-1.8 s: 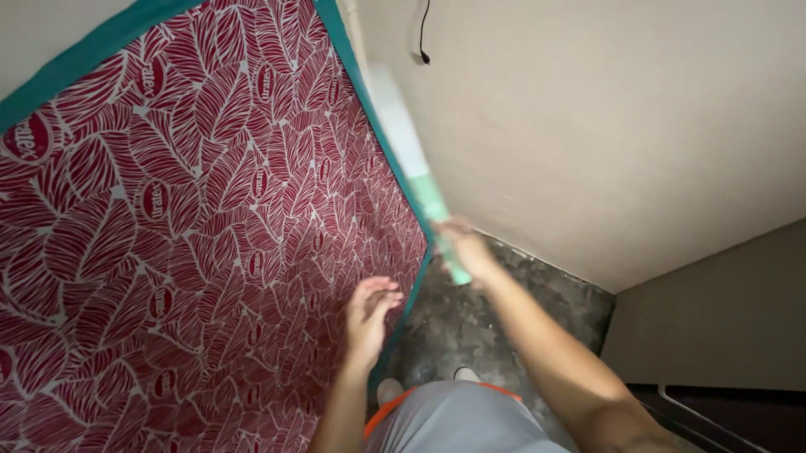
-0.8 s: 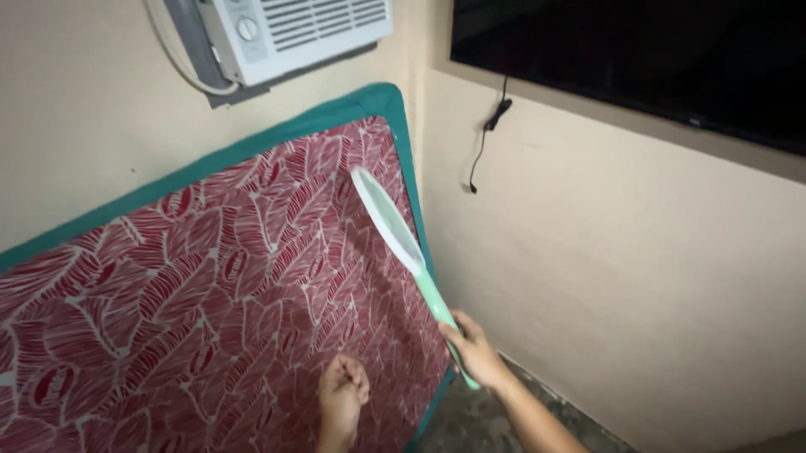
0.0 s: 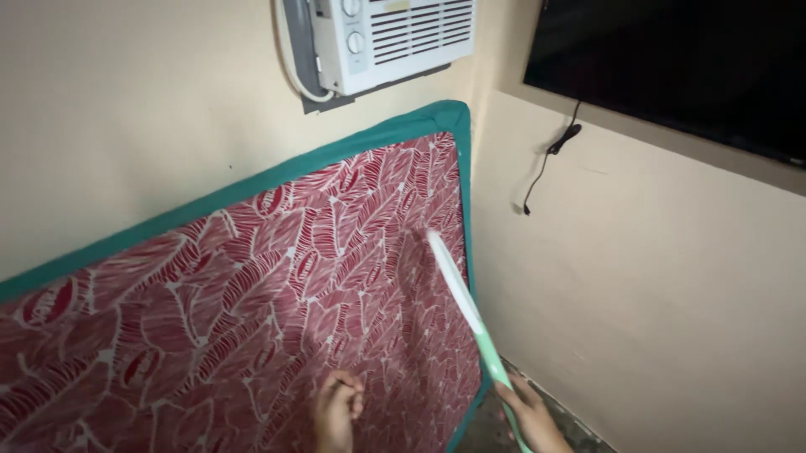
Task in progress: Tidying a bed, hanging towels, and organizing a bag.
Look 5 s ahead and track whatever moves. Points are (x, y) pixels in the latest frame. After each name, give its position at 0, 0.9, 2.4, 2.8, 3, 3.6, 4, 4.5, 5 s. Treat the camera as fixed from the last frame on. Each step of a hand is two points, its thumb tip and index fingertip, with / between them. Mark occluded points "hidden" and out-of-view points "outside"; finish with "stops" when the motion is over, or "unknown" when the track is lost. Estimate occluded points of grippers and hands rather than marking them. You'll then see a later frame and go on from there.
green and white electric mosquito swatter: (477, 327) outside hidden hidden outside outside hidden outside hidden
left hand: (352, 389)/(352, 384) outside unknown
right hand: (499, 387)/(497, 379) outside unknown

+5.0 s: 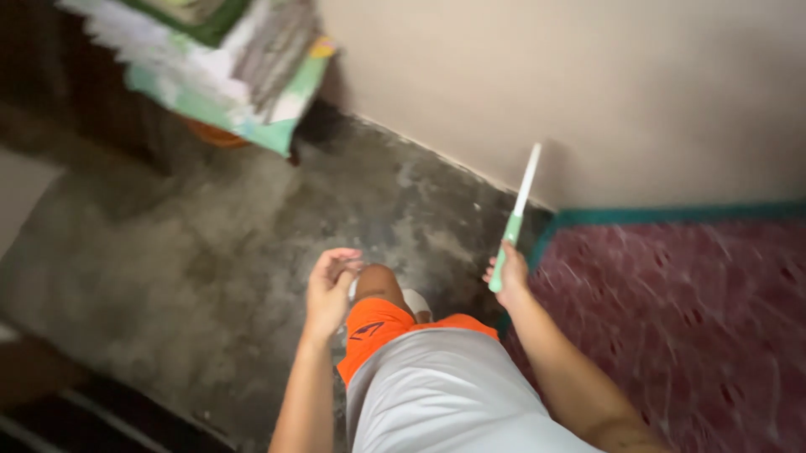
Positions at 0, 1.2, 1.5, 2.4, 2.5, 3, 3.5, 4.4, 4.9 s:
green and white electric mosquito swatter: (518, 214) (191, 143) (84, 126) outside outside outside outside outside outside
left hand: (353, 268)/(353, 254) (146, 252)/(142, 239) (100, 247)/(96, 235) (6, 219)/outside outside (14, 152)/(5, 140) outside outside outside
right hand: (504, 240)/(499, 246) (217, 178)/(225, 184) (129, 174)/(138, 160) outside outside (42, 14)/(45, 5) outside outside outside

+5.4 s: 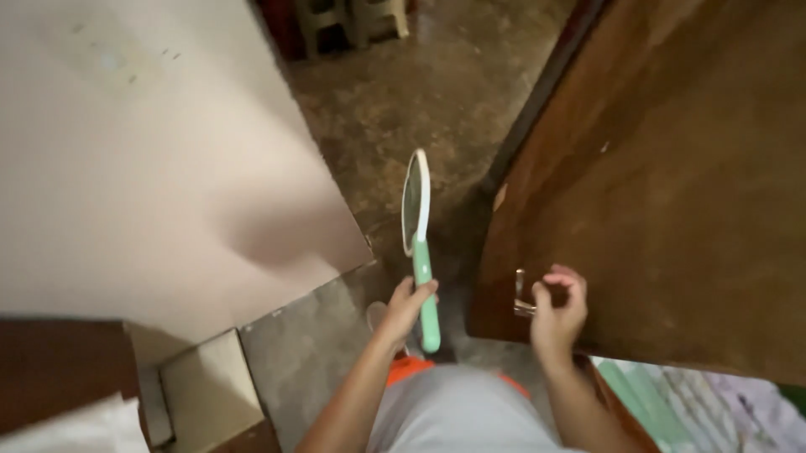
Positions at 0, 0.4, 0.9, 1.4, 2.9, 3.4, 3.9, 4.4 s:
green and white electric mosquito swatter: (419, 242) (405, 151) (403, 71) outside outside outside outside outside
left hand: (433, 283)/(433, 287) (411, 197)/(409, 206) (418, 111)/(419, 121) (415, 16)/(412, 27) outside outside outside outside
right hand: (535, 282)/(544, 276) (474, 196)/(478, 188) (446, 125)/(444, 124) (419, 22)/(409, 17) outside outside outside outside

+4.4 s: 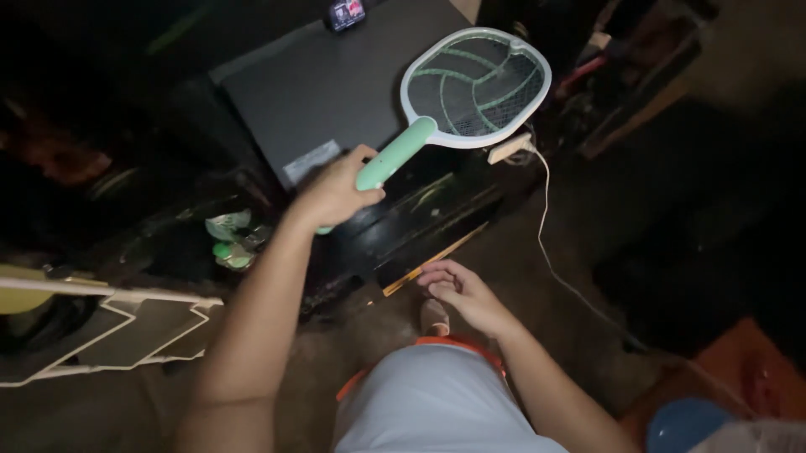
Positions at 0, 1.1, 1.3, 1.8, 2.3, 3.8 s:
green and white electric mosquito swatter: (428, 125) (422, 92) (420, 95) (407, 95) (398, 88) (398, 84)
left hand: (382, 196)/(376, 158) (373, 150)/(375, 118) (372, 150)/(371, 117) (360, 150)/(351, 121) (329, 161)/(313, 125) (361, 203)/(366, 183)
right hand: (433, 288)/(424, 270) (411, 188)/(406, 154) (394, 191)/(388, 151) (367, 173)/(368, 123) (350, 166)/(357, 114) (390, 197)/(396, 171)

